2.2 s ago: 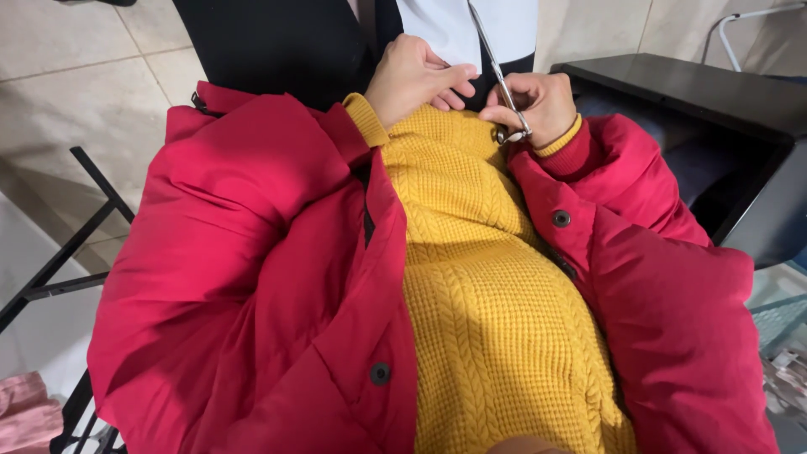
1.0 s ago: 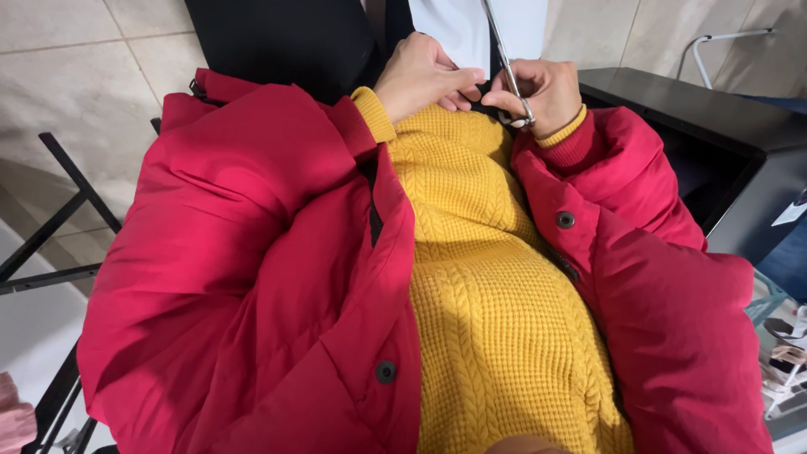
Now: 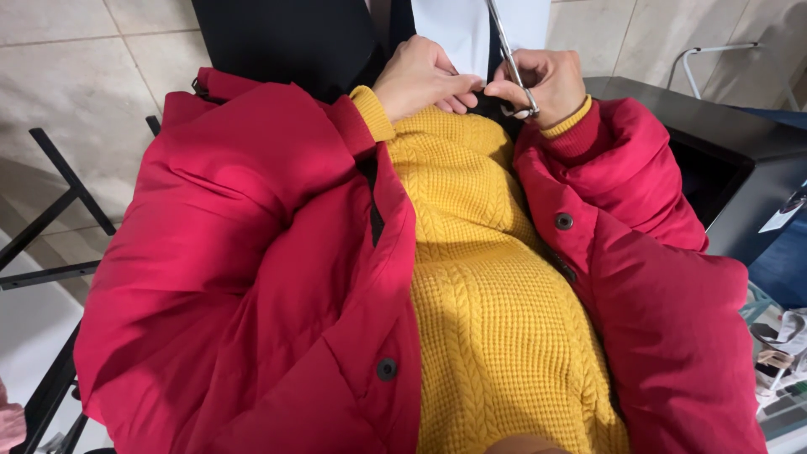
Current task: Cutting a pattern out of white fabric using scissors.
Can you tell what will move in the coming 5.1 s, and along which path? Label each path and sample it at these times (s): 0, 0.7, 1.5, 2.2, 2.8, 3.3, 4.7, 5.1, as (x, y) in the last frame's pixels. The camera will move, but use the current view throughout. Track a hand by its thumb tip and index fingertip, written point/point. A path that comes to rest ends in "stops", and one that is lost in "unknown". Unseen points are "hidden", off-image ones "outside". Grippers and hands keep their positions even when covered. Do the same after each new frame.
metal scissors: (508, 55) (507, 44) (506, 36) (583, 63) (614, 58) (579, 74) (513, 100) (513, 97)
white fabric with blue pattern: (477, 28) (476, 23) (478, 16) (496, 10) (510, 6) (495, 23) (515, 36) (513, 38)
right hand: (488, 87)/(500, 87) (484, 66)/(496, 69) (480, 61)/(497, 63) (538, 79)/(575, 55) (586, 58)/(612, 54) (554, 99)/(579, 76) (506, 142)/(509, 131) (508, 137)/(512, 128)

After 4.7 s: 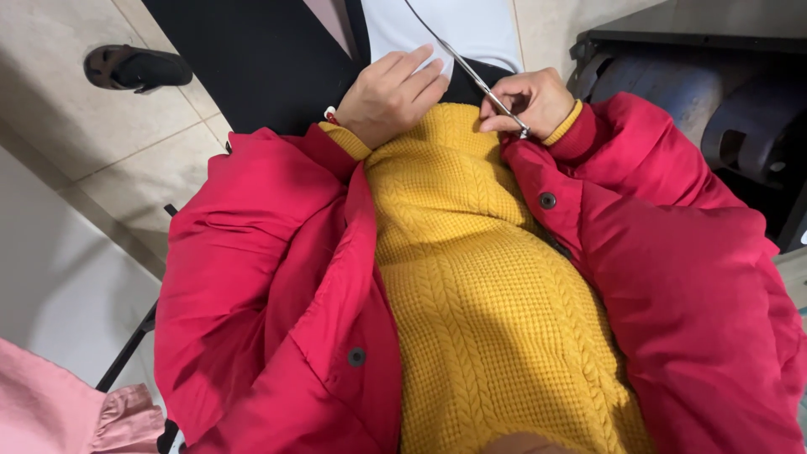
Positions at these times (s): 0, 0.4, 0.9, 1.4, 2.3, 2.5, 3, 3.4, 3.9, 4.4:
metal scissors: (480, 86) (482, 81) (487, 81) (479, 72) (480, 67) (477, 62) (478, 55) (480, 53) (486, 40) (482, 38)
left hand: (429, 89)/(438, 72) (431, 88)/(438, 72) (431, 87)/(438, 71) (433, 90)/(440, 73) (433, 86)/(438, 75) (433, 89)/(439, 78) (435, 92)/(439, 82) (437, 92)/(437, 86) (440, 96)/(436, 93) (439, 97)/(435, 96)
right hand: (484, 129)/(487, 117) (487, 123)/(491, 113) (489, 124)/(497, 112) (479, 117)/(489, 106) (479, 112)/(492, 104) (476, 105)/(486, 100) (470, 96)/(482, 92) (472, 95)/(486, 90) (481, 79)/(487, 80) (472, 77)/(482, 76)

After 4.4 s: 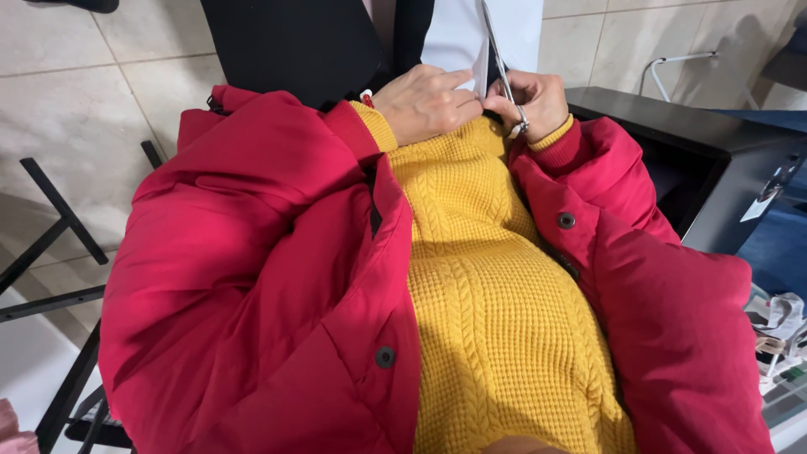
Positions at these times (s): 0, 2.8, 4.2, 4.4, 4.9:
metal scissors: (502, 68) hidden (521, 81) (517, 82) (514, 77)
white fabric with blue pattern: (480, 35) (486, 45) (463, 48) stops
left hand: (462, 109)/(459, 108) (483, 84)/(484, 64) (475, 77)/(475, 73) stops

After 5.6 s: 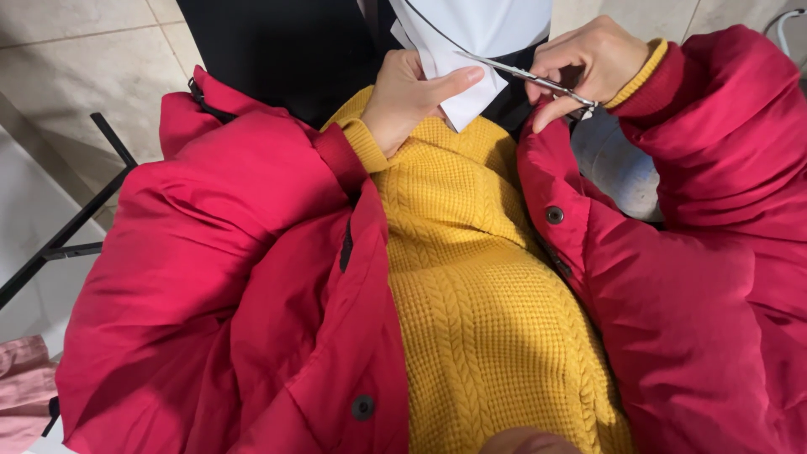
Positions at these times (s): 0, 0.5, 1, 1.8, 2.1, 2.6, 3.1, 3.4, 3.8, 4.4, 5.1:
metal scissors: (523, 76) (518, 79) (515, 81) (510, 76) (513, 78) (508, 80) (495, 79) (494, 80) (492, 78) (509, 90) (596, 152)
white fabric with blue pattern: (467, 44) (469, 39) (472, 40) (471, 38) (470, 37) (469, 35) (469, 35) (466, 32) (469, 28) (493, 19) (635, 32)
left hand: (474, 74)/(479, 77) (433, 43)/(433, 32) (448, 55)/(451, 31) (452, 64)/(453, 44) (453, 65)/(454, 45) (453, 65)/(455, 46) (454, 66)/(454, 44) (454, 65)/(453, 40) (455, 58)/(451, 21) (451, 9)/outside (593, 108)/outside
right hand: (541, 130)/(538, 97) (529, 134)/(534, 105) (526, 136)/(530, 108) (523, 134)/(524, 105) (524, 135)/(526, 105) (515, 141)/(517, 111) (488, 138)/(499, 104) (486, 137)/(499, 106) (484, 138)/(500, 114) (487, 144)/(504, 121) (539, 242)/(552, 163)

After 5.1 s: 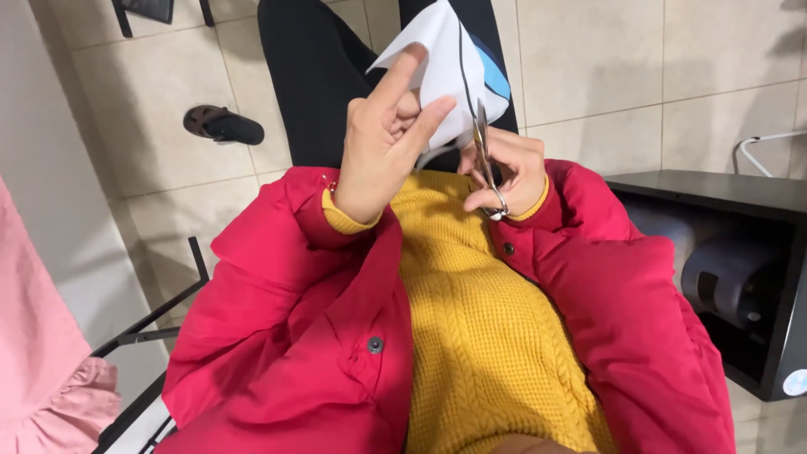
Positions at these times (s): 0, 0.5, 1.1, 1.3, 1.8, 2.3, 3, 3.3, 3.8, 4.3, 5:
metal scissors: (484, 154) (470, 147) (470, 142) (470, 138) (469, 133) (469, 131) (443, 168) (466, 156) (482, 162) (477, 151) (472, 147)
white fabric with blue pattern: (450, 73) (431, 74) (430, 75) (430, 74) (441, 80) (440, 82) (440, 97) (439, 66) (462, 53) (458, 46) (448, 58)
left hand: (446, 106)/(430, 55) (436, 98)/(407, 40) (438, 98)/(406, 37) (438, 98)/(407, 39) (445, 103)/(417, 47) (443, 102)/(428, 56) (438, 71)/(444, 97) (428, 47)/(441, 45) (436, 79)/(455, 52) (431, 83)/(456, 59) (406, 83)/(444, 34)
right hand: (461, 210)/(469, 171) (436, 193)/(456, 159) (439, 192)/(459, 165) (440, 192)/(460, 167) (443, 189)/(456, 161) (439, 182)/(458, 163) (439, 216)/(453, 194) (446, 204)/(464, 182) (456, 216)/(462, 173) (439, 203)/(460, 153) (431, 200)/(453, 155)

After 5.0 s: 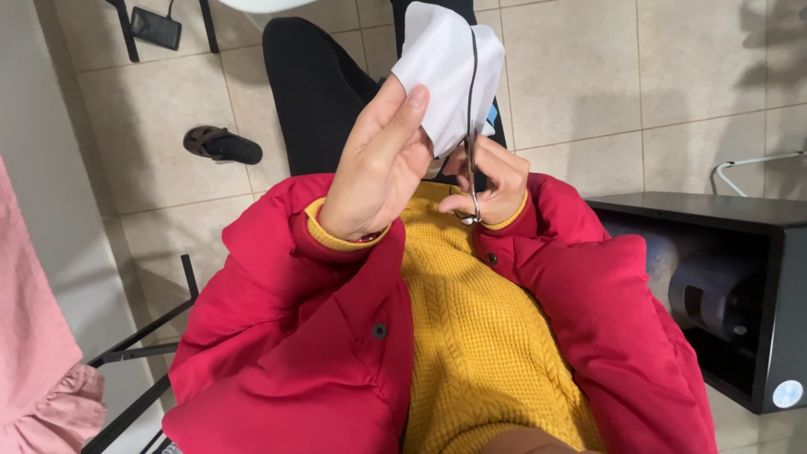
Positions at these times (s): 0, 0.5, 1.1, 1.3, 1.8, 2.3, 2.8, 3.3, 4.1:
metal scissors: (470, 159) (470, 155) (469, 153) (469, 154) (473, 156) (472, 152) (471, 149) (476, 147) (472, 140)
right hand: (432, 207)/(453, 167) (434, 207)/(451, 170) (432, 203)/(452, 167) (435, 205)/(454, 169) (442, 211)/(452, 172) (445, 208)/(447, 167) (440, 205)/(454, 172) (452, 210)/(449, 166) (438, 195)/(458, 166)

